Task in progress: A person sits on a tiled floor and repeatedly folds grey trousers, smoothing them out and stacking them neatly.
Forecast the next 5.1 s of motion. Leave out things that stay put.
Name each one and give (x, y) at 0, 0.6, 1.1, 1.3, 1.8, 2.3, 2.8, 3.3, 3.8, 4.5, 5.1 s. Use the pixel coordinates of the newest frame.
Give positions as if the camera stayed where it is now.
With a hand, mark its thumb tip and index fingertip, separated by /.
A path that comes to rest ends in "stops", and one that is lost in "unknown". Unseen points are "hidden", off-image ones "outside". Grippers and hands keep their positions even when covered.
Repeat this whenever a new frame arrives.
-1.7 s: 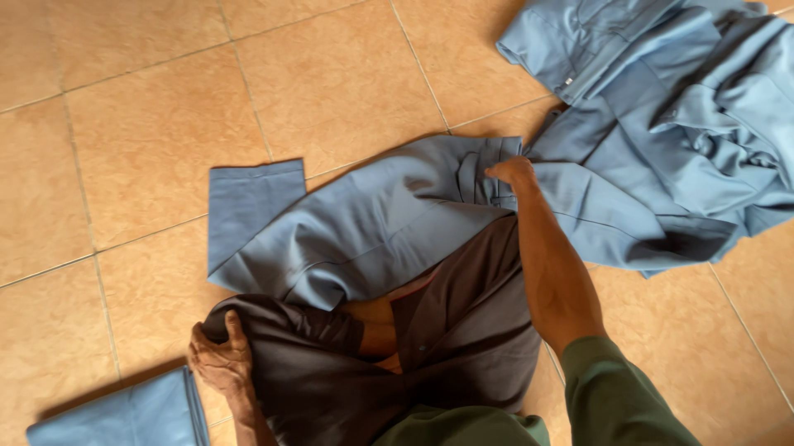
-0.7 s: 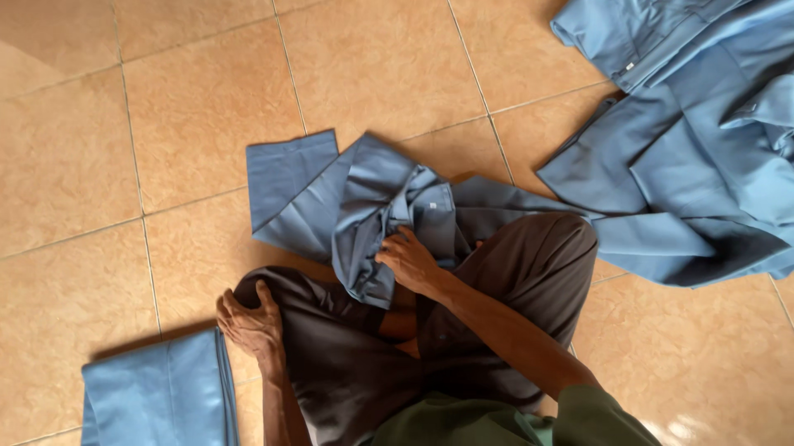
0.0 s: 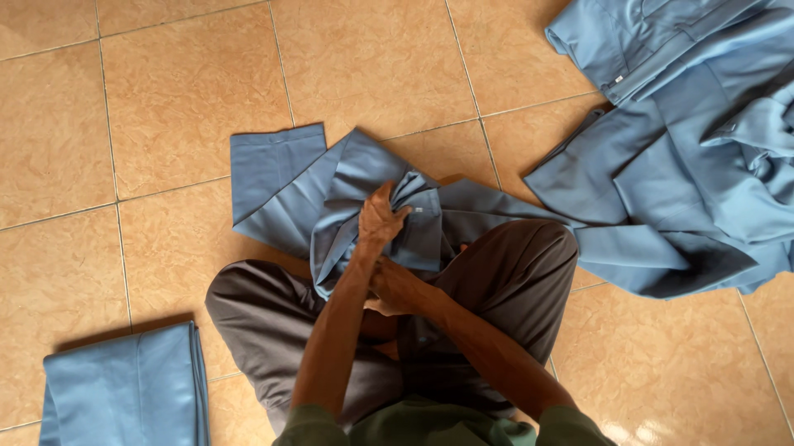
blue-grey trousers: (366, 211) (278, 114) (248, 146) (239, 141) (275, 113) (395, 170) (395, 183) (392, 193) (394, 195) (378, 194) (375, 187)
left hand: (410, 209)/(392, 183) (33, 20)/(4, 14) outside outside outside (326, 255)/(315, 245) (320, 284)/(343, 292) (312, 278)/(318, 299) (334, 298)/(325, 288) (353, 311)/(343, 285) (353, 310)/(348, 282)
right hand: (364, 297)/(361, 296) (452, 189)/(456, 180) (335, 294)/(351, 217) (382, 221)/(396, 204) (522, 3)/outside (412, 230)/(411, 227) (389, 302)/(391, 254) (407, 318)/(432, 270) (424, 306)/(446, 269) (375, 302)/(371, 290) (377, 299)/(364, 295)

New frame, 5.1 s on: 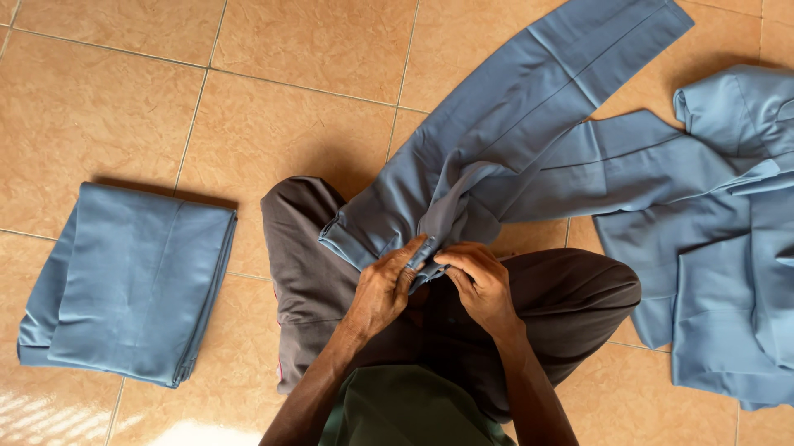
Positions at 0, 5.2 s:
blue-grey trousers: (496, 161) (387, 93)
right hand: (445, 265)/(436, 255) (782, 179)/(792, 196)

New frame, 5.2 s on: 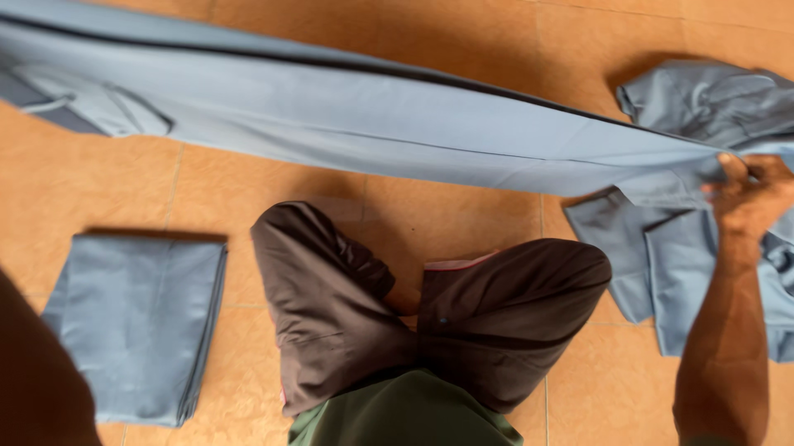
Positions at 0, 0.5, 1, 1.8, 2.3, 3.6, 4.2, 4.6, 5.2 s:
blue-grey trousers: (360, 118) (348, 147) (372, 132) (386, 136) (390, 144) (389, 152) (395, 149) (402, 147) (400, 157)
right hand: (722, 150)/(733, 164) (688, 115)/(681, 113) (669, 186)/(666, 187) (565, 176)/(583, 175) (586, 169)/(589, 171) (438, 202)/(429, 195) (591, 174)/(596, 184) (590, 160)/(598, 172) (611, 171)/(614, 177)

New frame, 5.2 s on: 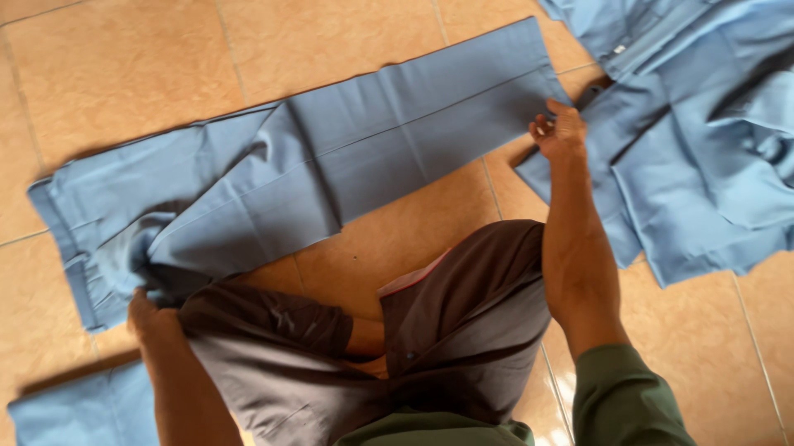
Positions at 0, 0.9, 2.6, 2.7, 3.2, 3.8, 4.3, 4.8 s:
blue-grey trousers: (304, 173) (301, 166) (285, 163) (288, 158) (285, 156) (283, 157) (290, 158) (288, 151)
left hand: (145, 283)/(157, 285) (133, 282)/(108, 297) (330, 282)/(334, 288) (344, 254)/(348, 264) (341, 252)/(346, 262) (347, 261)/(347, 269) (349, 280)/(344, 282) (346, 250)/(348, 263)
right hand: (548, 101)/(555, 105) (484, 129)/(501, 108) (483, 102)/(502, 73) (498, 95)/(519, 67) (502, 86)/(527, 61) (495, 75)/(528, 47) (483, 50)/(508, 25) (486, 74)/(515, 43)

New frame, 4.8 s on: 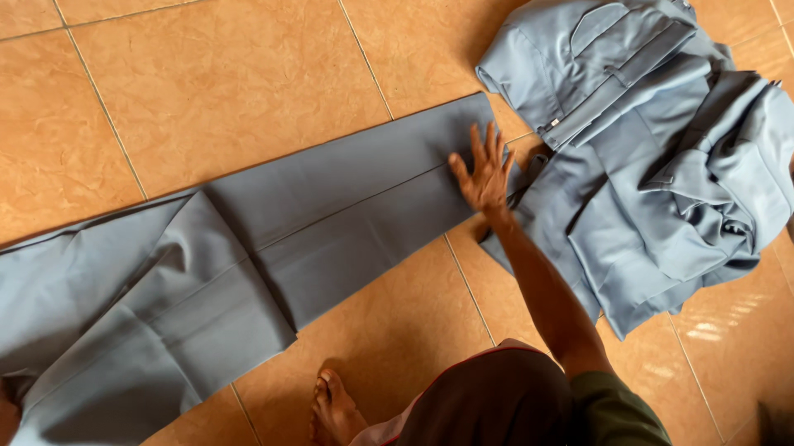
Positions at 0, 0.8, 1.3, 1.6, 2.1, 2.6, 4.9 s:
blue-grey trousers: (236, 260) (231, 284) (219, 275) (232, 288) (232, 286) (226, 294) (196, 314)
left hand: (324, 370)/(321, 375) outside outside outside outside outside (191, 366)/(180, 378)
right hand: (454, 156)/(478, 125) (413, 210)/(420, 163) (309, 258)/(304, 233) (385, 224)/(398, 193) (294, 247)/(297, 209) (372, 184)/(396, 153) (501, 191)/(517, 174)

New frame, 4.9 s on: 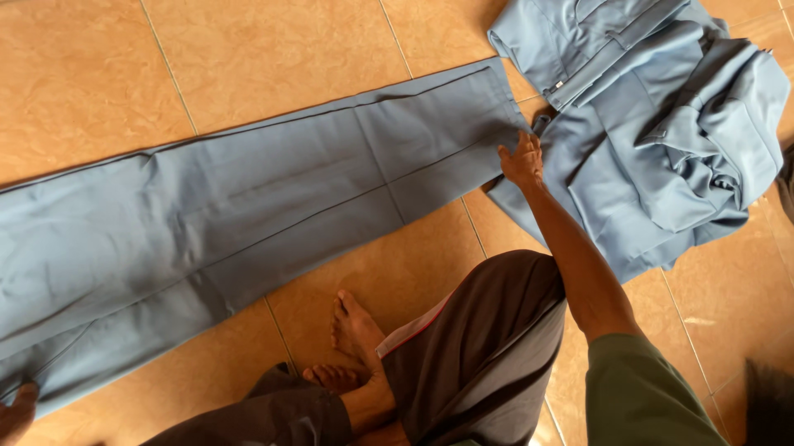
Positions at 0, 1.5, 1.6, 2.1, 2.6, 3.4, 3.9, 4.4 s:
blue-grey trousers: (230, 235) (229, 235) (228, 231) (230, 222) (225, 225) (219, 251) (220, 250) (251, 242)
left hand: (226, 277)/(213, 293) (336, 300)/(333, 305) (336, 298)/(334, 303) (336, 294)/(333, 300) (339, 290)/(336, 296) (342, 291)/(340, 297) (341, 289)/(340, 294) (36, 376)/outside
right hand: (506, 147)/(521, 132) (520, 138)/(531, 134) (515, 139)/(532, 133) (532, 177)/(565, 156) (510, 145)/(533, 132) (502, 163)/(523, 163) (485, 101)/(501, 111) (485, 117)/(501, 118)

